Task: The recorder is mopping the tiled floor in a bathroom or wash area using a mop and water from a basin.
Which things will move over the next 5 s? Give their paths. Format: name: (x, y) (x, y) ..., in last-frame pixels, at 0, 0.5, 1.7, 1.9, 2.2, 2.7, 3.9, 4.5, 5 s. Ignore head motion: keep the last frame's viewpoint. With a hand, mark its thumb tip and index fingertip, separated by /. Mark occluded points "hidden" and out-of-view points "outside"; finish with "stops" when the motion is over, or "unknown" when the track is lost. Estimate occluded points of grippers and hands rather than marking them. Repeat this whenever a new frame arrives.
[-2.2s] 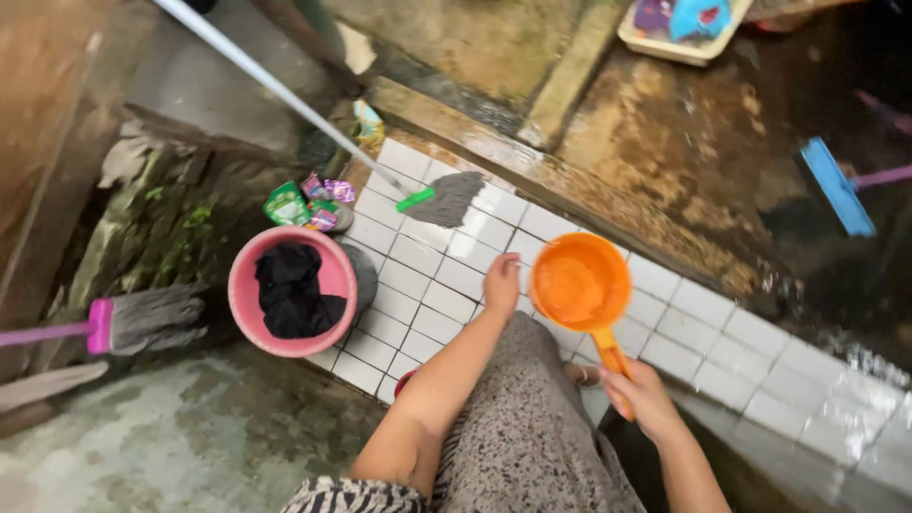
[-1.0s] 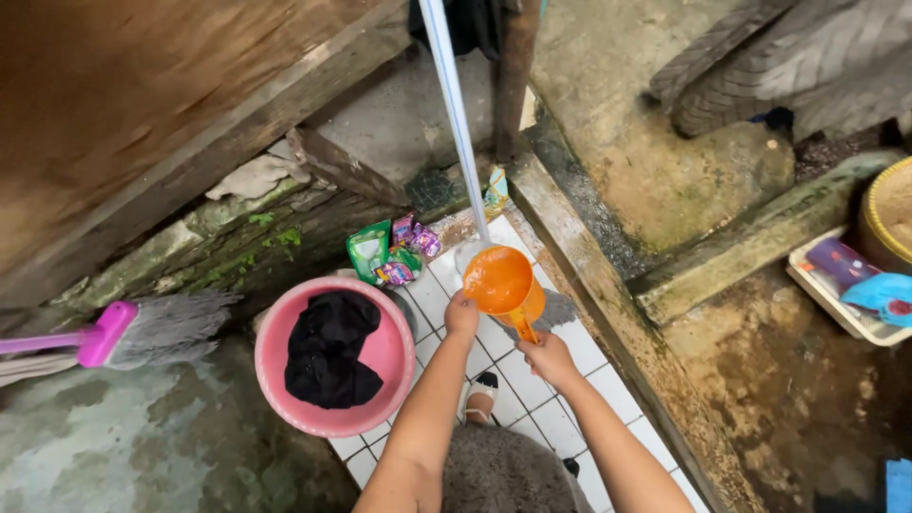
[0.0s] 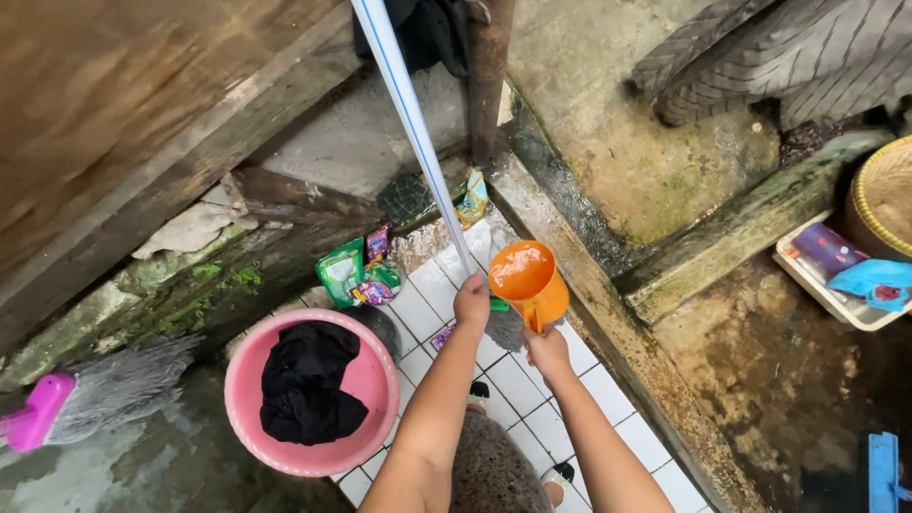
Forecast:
orange plastic water dipper: (529, 282) (583, 320) outside outside outside outside outside outside outside
left hand: (485, 284)/(480, 273) (545, 331)/(543, 320) outside/(614, 509) outside outside outside outside outside outside
right hand: (521, 329)/(525, 337) (555, 353)/(559, 362) outside outside outside outside outside outside outside

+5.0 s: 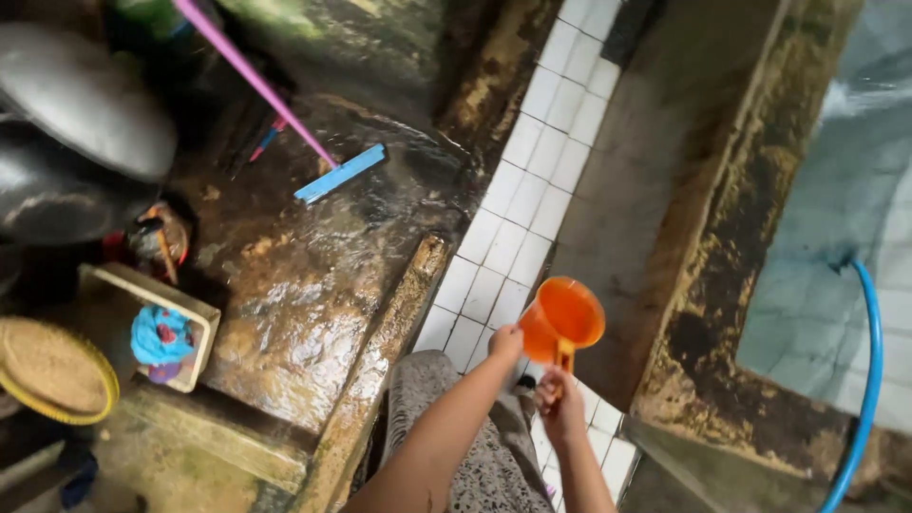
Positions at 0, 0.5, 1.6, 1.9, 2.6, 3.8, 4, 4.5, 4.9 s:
orange plastic water dipper: (561, 321) (532, 332) (725, 314) (724, 276) (780, 145) (812, 243) (844, 273) (665, 378) (552, 418)
left hand: (520, 327)/(523, 329) (506, 313)/(509, 321) (708, 332)/(706, 326) (742, 322)/(743, 312) (661, 187)/(655, 181) (696, 190)/(698, 176) (686, 226)/(688, 216) (593, 312)/(598, 306) (538, 363)/(535, 371)
right hand: (557, 369)/(551, 373) (526, 300)/(531, 304) (692, 328)/(690, 341) (701, 322)/(688, 318) (698, 198)/(727, 196) (796, 277)/(799, 277) (792, 338)/(796, 332) (612, 459)/(609, 448) (524, 460)/(524, 453)

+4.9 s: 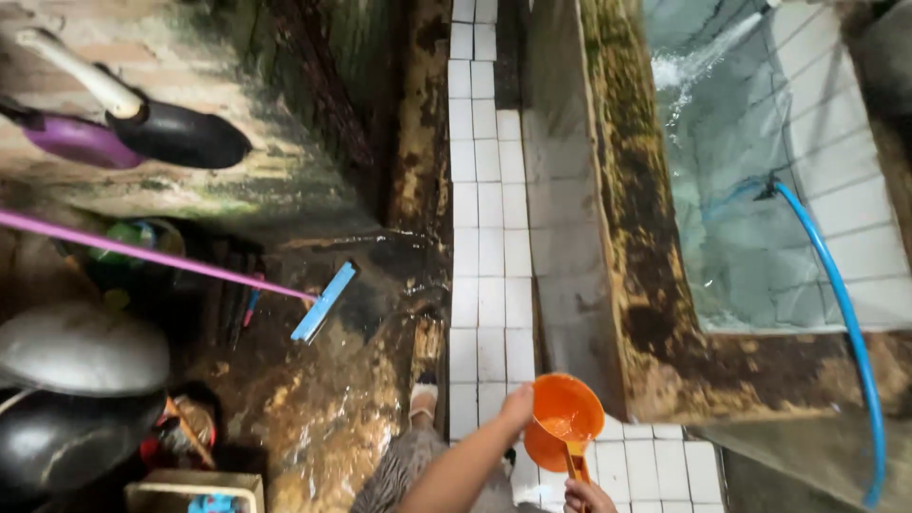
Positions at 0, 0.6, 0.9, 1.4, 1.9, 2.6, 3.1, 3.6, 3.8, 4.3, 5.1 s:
orange plastic water dipper: (564, 420) (553, 180) (546, 148) (645, 204) (677, 271) (673, 196) (673, 196) hidden hidden hidden hidden
left hand: (536, 374)/(540, 382) (514, 158)/(515, 169) (505, 198)/(515, 215) (565, 255)/(588, 272) (596, 267)/(603, 278) (773, 471)/(805, 447) outside outside outside outside outside
right hand: (568, 475)/(565, 468) (544, 165)/(546, 170) (542, 170)/(541, 180) (611, 269)/(609, 269) (639, 302)/(637, 299) (775, 476)/(776, 473) outside outside outside outside outside

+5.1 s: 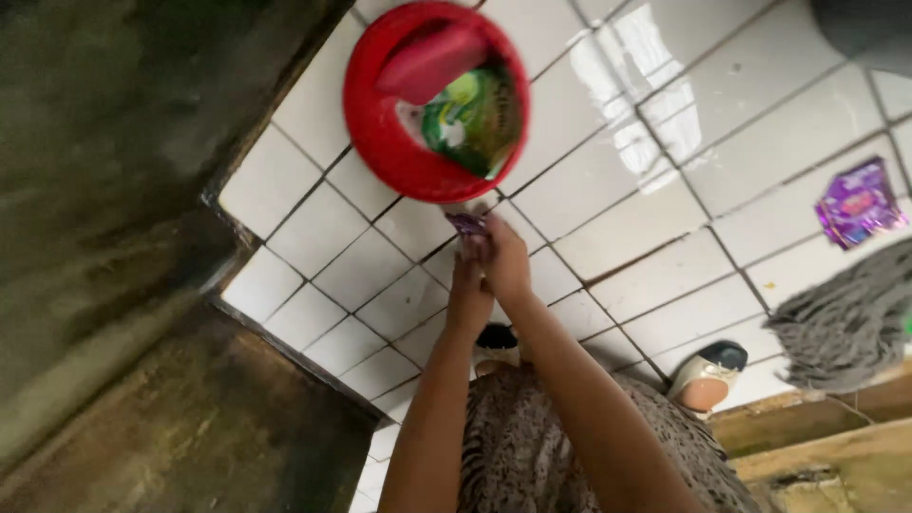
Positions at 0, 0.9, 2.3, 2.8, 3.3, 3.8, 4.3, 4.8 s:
grey string mop with green clamp and pale blue handle: (855, 321) (855, 321) hidden outside outside outside outside outside
left hand: (492, 271)/(480, 233) (676, 320)/(685, 278) outside unknown
right hand: (476, 237)/(480, 222) (739, 240)/(757, 233) unknown

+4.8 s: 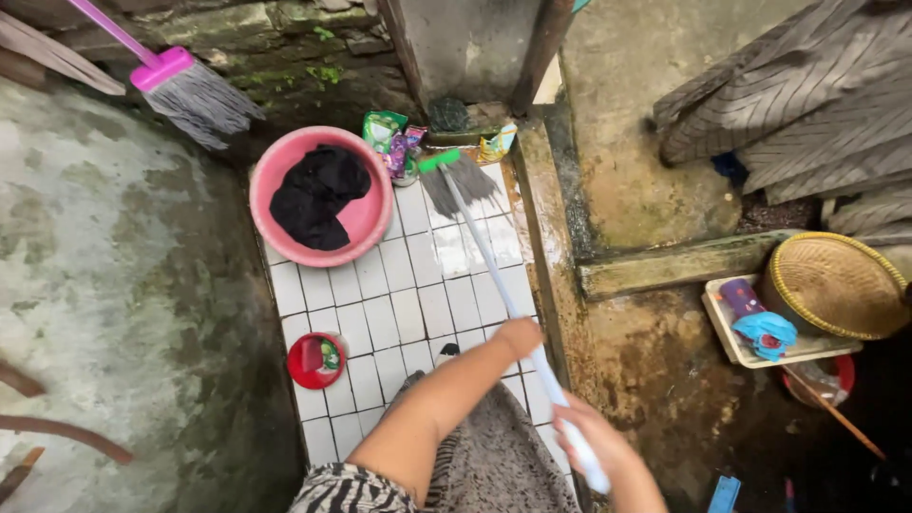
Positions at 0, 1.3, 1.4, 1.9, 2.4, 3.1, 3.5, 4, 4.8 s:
grey string mop with green clamp and pale blue handle: (510, 306) (521, 297) (537, 318) (563, 323) (554, 317) (572, 338) (562, 319) (582, 343) (542, 307)
left hand: (530, 349)/(533, 346) (540, 344)/(540, 341) (560, 378)/(559, 372) (584, 379)/(582, 372) (561, 360)/(565, 356) (587, 375)/(583, 374) (577, 368)/(573, 361) (590, 380)/(586, 375) (551, 349)/(549, 347)
right hand: (553, 408)/(546, 391) (583, 405)/(569, 384) (610, 444)/(592, 421) (631, 445)/(614, 421) (610, 430)/(598, 413) (632, 448)/(618, 435) (628, 439)/(611, 421) (646, 454)/(638, 467) (595, 417)/(585, 430)

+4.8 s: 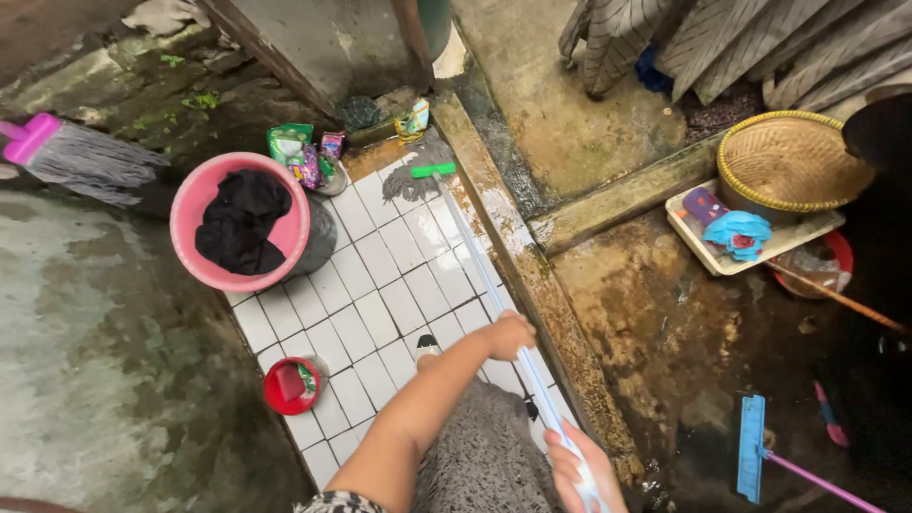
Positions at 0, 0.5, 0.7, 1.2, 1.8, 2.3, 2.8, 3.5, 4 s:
grey string mop with green clamp and pale blue handle: (506, 316) (508, 345) (528, 354) (527, 304) (514, 230) (531, 256) (541, 285) (538, 290) (608, 330)
left hand: (522, 357)/(519, 354) (532, 413)/(539, 408) (552, 422)/(554, 416) (541, 350)/(542, 346) (523, 273)/(528, 271) (547, 307)/(547, 304) (548, 329)/(554, 328) (528, 316)/(540, 297) (593, 339)/(590, 327)
right hand: (568, 424)/(560, 439) (588, 493)/(580, 470) unknown

